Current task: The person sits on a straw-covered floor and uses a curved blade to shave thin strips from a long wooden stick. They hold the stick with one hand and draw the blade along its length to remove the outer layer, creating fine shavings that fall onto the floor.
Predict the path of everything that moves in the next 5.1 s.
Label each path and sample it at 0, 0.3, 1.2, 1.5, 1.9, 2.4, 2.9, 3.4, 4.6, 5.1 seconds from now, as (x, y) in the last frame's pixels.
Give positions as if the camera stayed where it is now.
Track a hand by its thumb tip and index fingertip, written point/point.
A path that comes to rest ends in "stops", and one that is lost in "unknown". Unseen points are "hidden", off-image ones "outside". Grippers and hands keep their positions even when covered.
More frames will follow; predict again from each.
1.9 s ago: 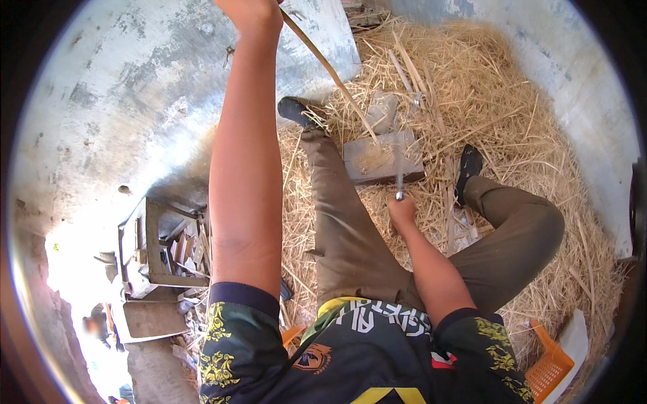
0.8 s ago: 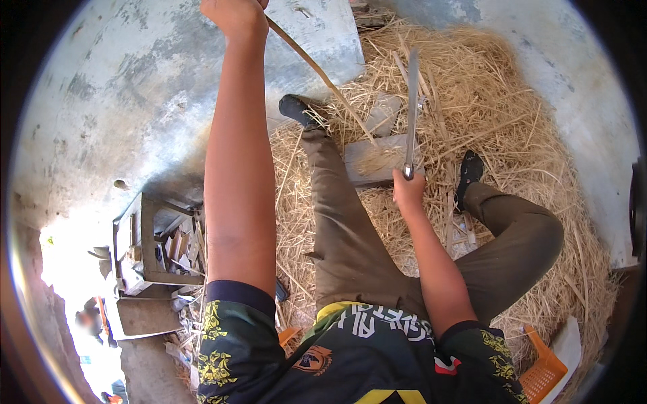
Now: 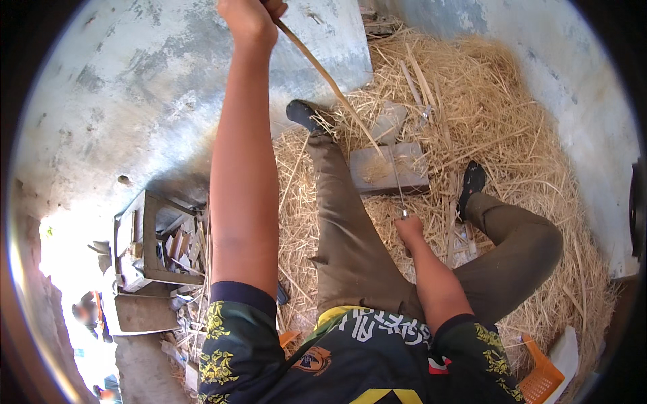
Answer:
long thin wooden stick: (301, 47) (299, 52) (298, 47) (313, 49) (311, 49) (303, 51) (309, 51) (312, 47) (286, 58) (299, 40)
long machete knife: (397, 182) (408, 138) (395, 179) (408, 148) (400, 128) (387, 133) (403, 148) (389, 138) (387, 176) (397, 178)
right hand: (398, 218)/(402, 225) (398, 187)/(400, 200) (396, 215)/(398, 222) (392, 194)/(396, 204) (391, 179)/(394, 191) (391, 183)/(397, 194) (398, 193)/(400, 201) (397, 186)/(402, 196) (400, 203)/(403, 210) (402, 210)/(404, 215)

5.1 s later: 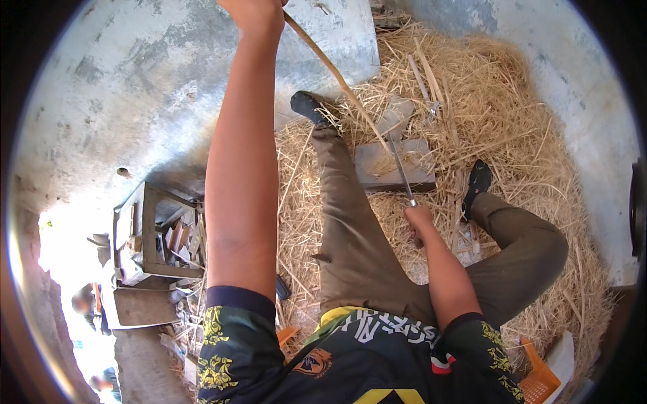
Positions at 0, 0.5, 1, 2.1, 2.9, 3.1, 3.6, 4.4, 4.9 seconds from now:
long thin wooden stick: (308, 28) (303, 46) (300, 39) (313, 38) (343, 29) (333, 34) (314, 32) (259, 53) (205, 82)
long machete knife: (402, 174) (404, 176) (409, 165) (422, 136) (399, 155) (414, 156) (401, 178) (385, 171) (382, 179)
left hand: outside outside outside outside outside outside outside (176, 1)/(201, 17) (62, 120)/(105, 101)
right hand: (407, 207)/(409, 212) (409, 204)/(413, 214) (409, 202)/(412, 209) (400, 184)/(399, 193) (398, 198)/(402, 207) (395, 197)/(399, 208) (394, 206)/(398, 214) (386, 207)/(388, 217) (386, 219)/(389, 224)

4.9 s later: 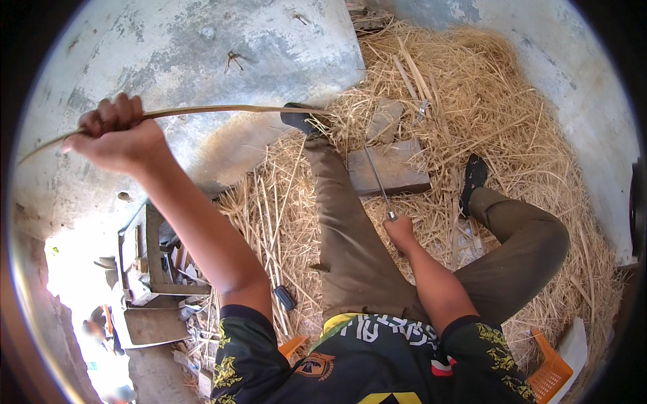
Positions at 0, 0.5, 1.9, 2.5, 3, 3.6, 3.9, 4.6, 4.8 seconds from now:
long thin wooden stick: (192, 109) (171, 165) (185, 198) (266, 120) (252, 115) (262, 110) (280, 98) (266, 99) (281, 94)
long machete knife: (379, 184) (412, 175) (413, 189) (381, 125) (343, 154) (325, 138) (362, 149) (340, 132) (373, 159)
left hand: (64, 154)/(102, 136) (39, 218)/(67, 210) (37, 275)/(70, 263) (123, 88)/(190, 97) (120, 89)/(179, 92) (125, 73)/(181, 78) (143, 39)/(211, 43) (137, 48)/(199, 54) (149, 37)/(212, 47)
right hand: (386, 222)/(389, 228) (407, 212)/(411, 215) (411, 215)/(415, 220) (387, 181)/(391, 191) (357, 196)/(366, 205) (352, 196)/(360, 205) (372, 198)/(379, 208) (355, 192)/(367, 204) (377, 202)/(382, 211)

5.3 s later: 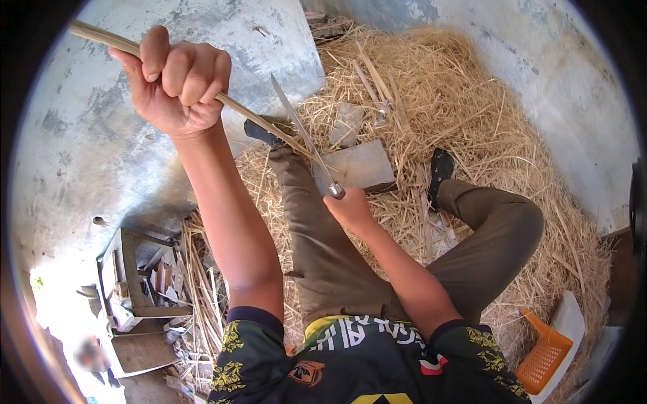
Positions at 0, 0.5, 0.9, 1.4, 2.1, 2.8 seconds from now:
long thin wooden stick: (235, 105) (213, 129) (214, 122) (242, 98) (244, 94) (236, 87)
long machete knife: (309, 143) (305, 170) (314, 164) (313, 158) (336, 170) (322, 160)
left hand: (112, 58)/(149, 82) (88, 108)/(124, 133) (96, 96)/(127, 123) (123, 45)/(151, 77) (127, 42)/(156, 70) (129, 34)/(158, 61)
right hand: (329, 198)/(340, 208) (323, 204)/(330, 208) (331, 204)/(336, 209) (335, 199)/(343, 205) (355, 208)/(362, 213) (341, 206)/(346, 209)

